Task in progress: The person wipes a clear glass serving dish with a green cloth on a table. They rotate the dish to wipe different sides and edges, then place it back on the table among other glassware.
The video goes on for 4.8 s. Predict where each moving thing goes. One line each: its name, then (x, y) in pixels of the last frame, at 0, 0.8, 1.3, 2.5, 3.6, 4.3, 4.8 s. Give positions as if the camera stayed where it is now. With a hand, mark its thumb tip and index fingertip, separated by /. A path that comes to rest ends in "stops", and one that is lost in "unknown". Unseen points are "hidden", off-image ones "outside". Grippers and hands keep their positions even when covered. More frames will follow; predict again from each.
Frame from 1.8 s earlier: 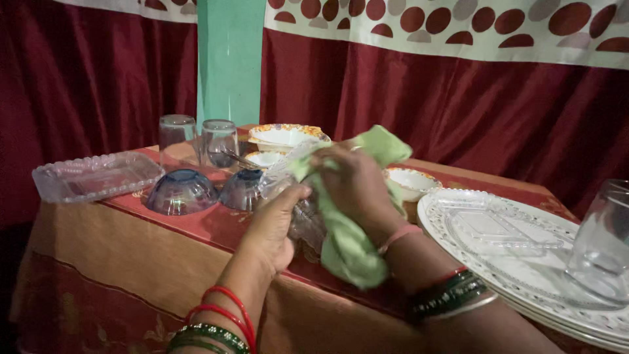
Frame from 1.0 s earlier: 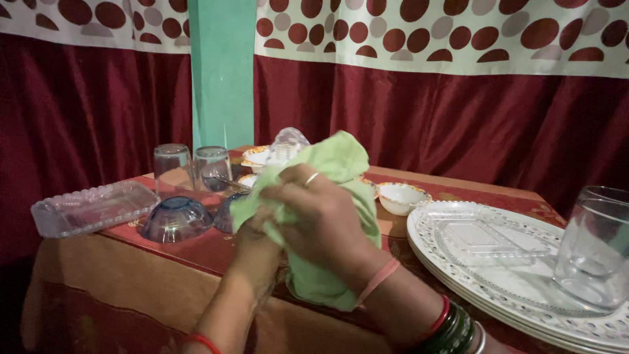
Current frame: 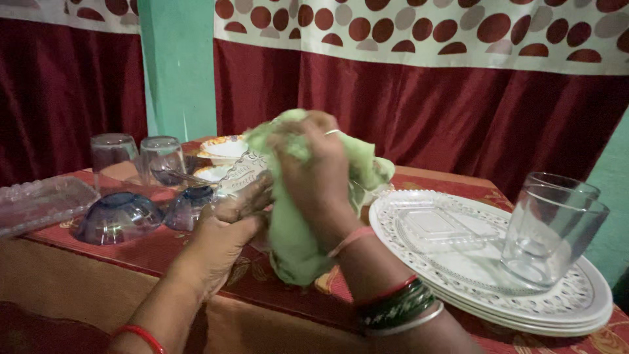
clear glass serving dish: (259, 197) (239, 196) (246, 198) (237, 208) (256, 203) (256, 198) (245, 200)
green cloth: (307, 195) (297, 193) (304, 197) (287, 205) (301, 215) (320, 220) (301, 205)
left hand: (262, 221)/(271, 181) (254, 211)/(263, 189) (255, 217)/(265, 180) (270, 218)/(280, 202) (268, 218)/(280, 190) (248, 230)/(253, 195) (266, 223)/(277, 196)
right hand: (274, 148)/(279, 139) (247, 157)/(257, 141) (275, 139)/(287, 139) (244, 168)/(261, 156) (279, 141)/(293, 145) (312, 130)/(305, 144) (262, 147)/(280, 148)

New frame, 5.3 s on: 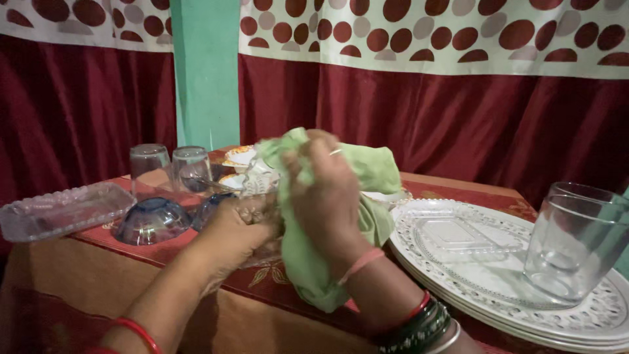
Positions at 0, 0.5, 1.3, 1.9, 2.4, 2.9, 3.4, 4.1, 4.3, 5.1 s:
clear glass serving dish: (264, 204) (275, 205) (268, 199) (265, 189) (264, 185) (249, 203) (289, 176) (284, 252) (299, 261) (300, 261)
green cloth: (324, 214) (336, 219) (316, 207) (320, 185) (319, 212) (310, 207) (348, 221) (305, 221) (317, 227) (314, 231)
left hand: (282, 228)/(286, 211) (255, 196)/(266, 182) (288, 217)/(294, 196) (281, 212)/(285, 194) (269, 235)/(276, 206) (276, 212)/(278, 192) (213, 158)/(241, 159) (250, 231)/(263, 212) (251, 229)/(259, 215) (265, 215)/(267, 212)
right hand: (286, 154)/(301, 156) (324, 141)/(321, 146) (283, 178)/(282, 162) (265, 134)/(280, 127) (300, 136)/(302, 143) (235, 153)/(252, 143) (368, 126)/(351, 144) (287, 164)/(302, 144) (263, 263)/(269, 231) (284, 268)/(278, 250)

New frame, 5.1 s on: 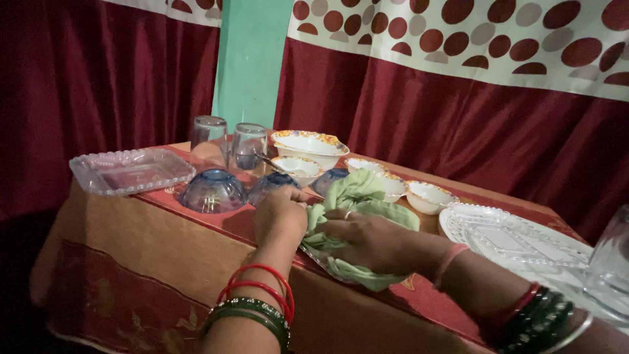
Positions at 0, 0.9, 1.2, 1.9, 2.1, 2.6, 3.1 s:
clear glass serving dish: (332, 251) (341, 234) (343, 237) (344, 237) (342, 236) (344, 237) (339, 241)
right hand: (328, 254)/(319, 235) (339, 231)/(339, 209) (306, 227)/(320, 212) (316, 224)/(326, 220) (343, 242)/(346, 242) (323, 235)/(319, 223) (320, 228)/(314, 212)

